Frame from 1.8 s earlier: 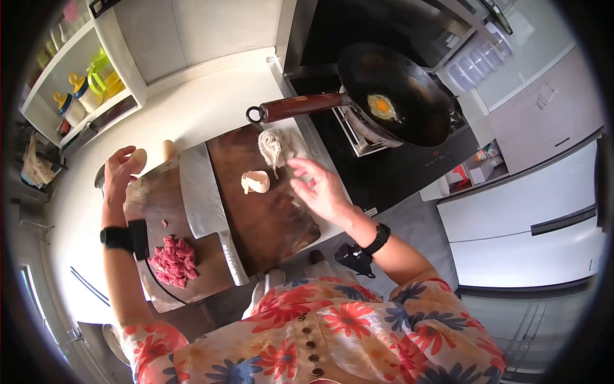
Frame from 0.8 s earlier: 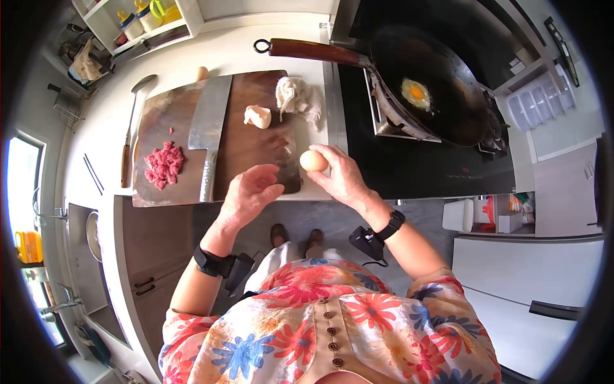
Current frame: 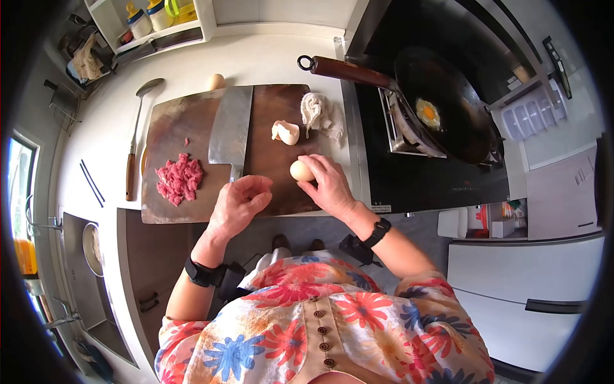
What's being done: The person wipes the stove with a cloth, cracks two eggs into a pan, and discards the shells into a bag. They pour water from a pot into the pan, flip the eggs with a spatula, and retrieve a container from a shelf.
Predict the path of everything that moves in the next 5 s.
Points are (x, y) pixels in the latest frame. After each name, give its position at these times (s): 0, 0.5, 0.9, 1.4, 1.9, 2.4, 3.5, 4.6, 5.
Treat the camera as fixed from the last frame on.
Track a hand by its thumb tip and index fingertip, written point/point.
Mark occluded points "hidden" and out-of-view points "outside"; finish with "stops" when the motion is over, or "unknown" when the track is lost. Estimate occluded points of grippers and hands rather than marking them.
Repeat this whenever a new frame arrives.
pale brown egg: (301, 170) (303, 182) (420, 146) (483, 116) (475, 103) (463, 97) (484, 82) (477, 131) (321, 124)
left hand: (267, 195)/(268, 184) (295, 193)/(308, 167) (437, 158)/(431, 133) (498, 123)/(488, 113) (485, 106)/(479, 100) (469, 101)/(465, 93) (479, 79)/(487, 75) (488, 141)/(478, 126) (304, 151)/(296, 121)
right hand: (302, 182)/(301, 157) (309, 187)/(298, 176) (449, 148)/(429, 138) (497, 122)/(485, 112) (487, 108)/(477, 101) (476, 102)/(467, 94) (491, 93)/(489, 79) (491, 137)/(483, 120) (324, 126)/(319, 112)

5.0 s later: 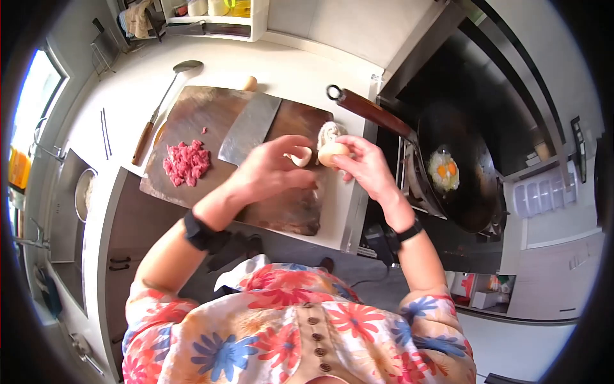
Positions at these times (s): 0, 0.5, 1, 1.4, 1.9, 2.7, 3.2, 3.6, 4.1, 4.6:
pale brown egg: (333, 155) (298, 150) (312, 143) stops
metal spatula with wooden handle: (159, 108) (159, 108) (160, 107) (151, 91) (322, 136) (490, 203) (485, 193) (504, 230) (506, 234) (502, 230)
left hand: (307, 176)/(309, 146) (162, 119)/(164, 113) (150, 131)/(149, 128) (146, 114)/(151, 117) (358, 208)/(380, 183) (423, 280)/(422, 276) (375, 250)/(379, 246) (383, 107)/(391, 90) (358, 122)/(361, 107) (358, 116)/(363, 103)
right hand: (334, 158)/(334, 143) (293, 147)/(294, 133) (317, 126)/(325, 116) (303, 156)/(307, 139) (342, 272)/(390, 209) (516, 251)/(506, 241) (512, 240)/(501, 231) (540, 265)/(539, 253) (542, 254)/(541, 244) (538, 254)/(536, 245)

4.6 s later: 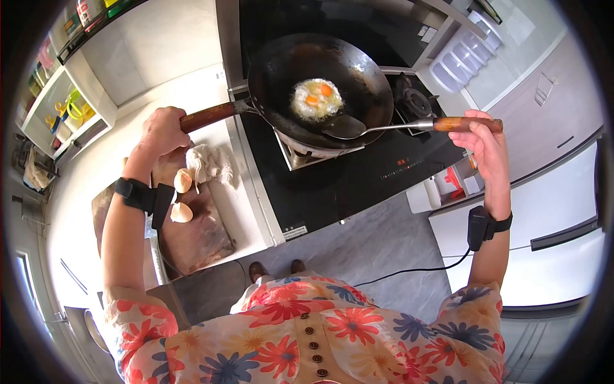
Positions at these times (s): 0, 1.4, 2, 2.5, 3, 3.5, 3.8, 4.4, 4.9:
pale brown egg: hidden hidden (108, 155) (106, 182) (172, 228) (193, 238) (193, 240) (196, 241) (204, 238)
metal spatula with wooden handle: (411, 125) (394, 122) (402, 131) (388, 91) (317, 119) (316, 120) (326, 120) (326, 121) (329, 132)
left hand: (183, 139)/(183, 123) (128, 165)/(124, 159) (110, 157)/(106, 150) (109, 186)/(101, 174) (179, 237)/(168, 217) (200, 249)/(191, 223) (200, 251)/(192, 225) (204, 252)/(197, 226) (210, 249)/(206, 225)
right hand: (474, 121)/(466, 112) (463, 113)/(455, 104) (465, 137)/(459, 125) (420, 125)/(416, 112) (326, 181)/(321, 176) (325, 182)/(314, 169) (331, 177)/(319, 162) (338, 183)/(316, 148) (351, 187)/(326, 153)

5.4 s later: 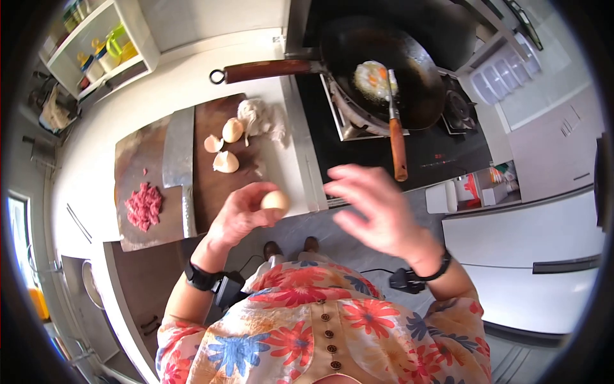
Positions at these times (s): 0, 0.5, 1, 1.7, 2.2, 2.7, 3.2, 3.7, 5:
pale brown egg: (274, 203) (256, 195) (245, 184) (415, 124) (429, 85) (415, 83) (410, 81) (409, 79) (412, 67)
left hand: (278, 215)/(277, 190) (246, 209)/(236, 183) (204, 211)/(206, 200) (405, 135)/(425, 107) (438, 89)/(427, 79) (420, 87)/(411, 79) (416, 85)/(404, 77) (408, 86)/(405, 73) (417, 77)/(417, 58)
right hand: (344, 214)/(333, 188) (260, 207)/(253, 184) (250, 197)/(243, 171) (429, 111)/(401, 123) (438, 90)/(425, 77) (424, 86)/(412, 78) (418, 85)/(407, 76) (417, 88)/(410, 76) (434, 86)/(428, 73)

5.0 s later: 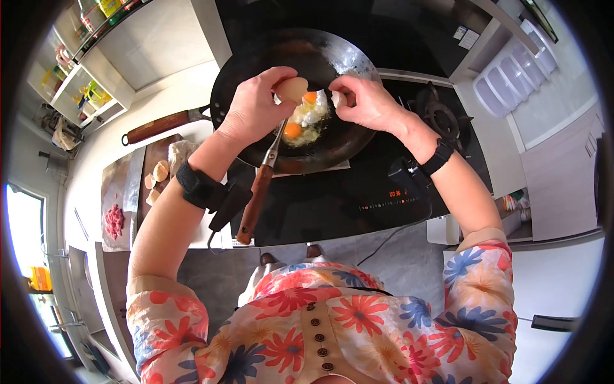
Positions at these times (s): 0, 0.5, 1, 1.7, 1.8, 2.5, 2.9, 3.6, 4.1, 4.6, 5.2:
pale brown egg: (161, 170) (161, 170) (161, 170) (161, 170) (161, 170) (161, 170) (147, 184) (155, 255) (147, 328) outside outside
pale brown egg: (292, 90) (255, 100) (145, 209) (144, 226) (145, 224) (137, 225) (129, 230) (144, 274) hidden hidden outside
cracked empty eggshell: (153, 197) (153, 197) (153, 197) (141, 204) (139, 210) (137, 219) (130, 225) hidden hidden hidden hidden
left hand: (289, 104)/(293, 76) (255, 108)/(258, 87) (143, 229)/(142, 196) (146, 233)/(142, 217) (147, 231)/(142, 214) (139, 231)/(135, 212) (130, 238)/(130, 218) (149, 275)/(144, 258) (147, 347)/(136, 340) outside outside
right hand: (344, 106)/(335, 90) (292, 85)/(298, 66) (150, 216)/(151, 192) (134, 205)/(139, 189) (133, 212)/(138, 195) (148, 183)/(146, 166) (133, 202)/(129, 180) (143, 272)/(131, 248) (134, 333)/(133, 323) outside outside

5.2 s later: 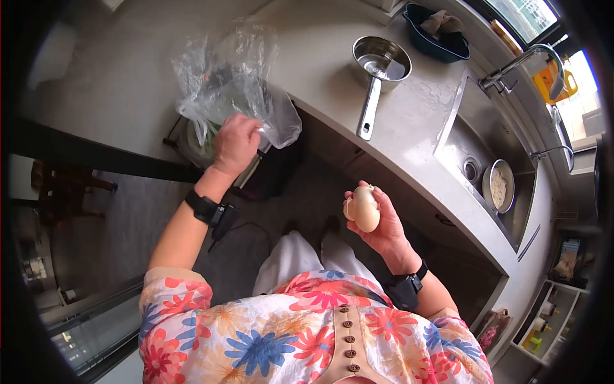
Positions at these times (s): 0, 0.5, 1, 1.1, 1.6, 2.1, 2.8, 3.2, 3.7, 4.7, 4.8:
pale brown egg: (365, 208) (319, 199) (327, 199) (326, 194) (312, 53) (236, 47) hidden hidden hidden hidden hidden
pale brown egg: (349, 208) (305, 200) (313, 200) (310, 197) (291, 67) hidden hidden hidden hidden hidden hidden
clear plastic bag: (235, 91) (246, 94) (258, 94) (260, 95) (248, 77) (234, 83) (217, 85) (236, 120) (318, 266) hidden hidden
left hand: (256, 133)/(258, 126) (230, 68)/(232, 49) (210, 33)/(210, 27) (210, 33)/(211, 32) (218, 35)/(217, 32) (194, 56)/(193, 51) outside (240, 97)/(256, 78) (366, 233)/(363, 219) (475, 381)/(478, 382) outside
right hand: (377, 187)/(363, 184) (334, 181)/(322, 173) (343, 181)/(334, 170) (341, 175)/(330, 164) (334, 15)/(314, 17) (204, 31)/(224, 6) (230, 119)/(243, 85) (318, 221)/(329, 196) (439, 378)/(446, 380) outside outside

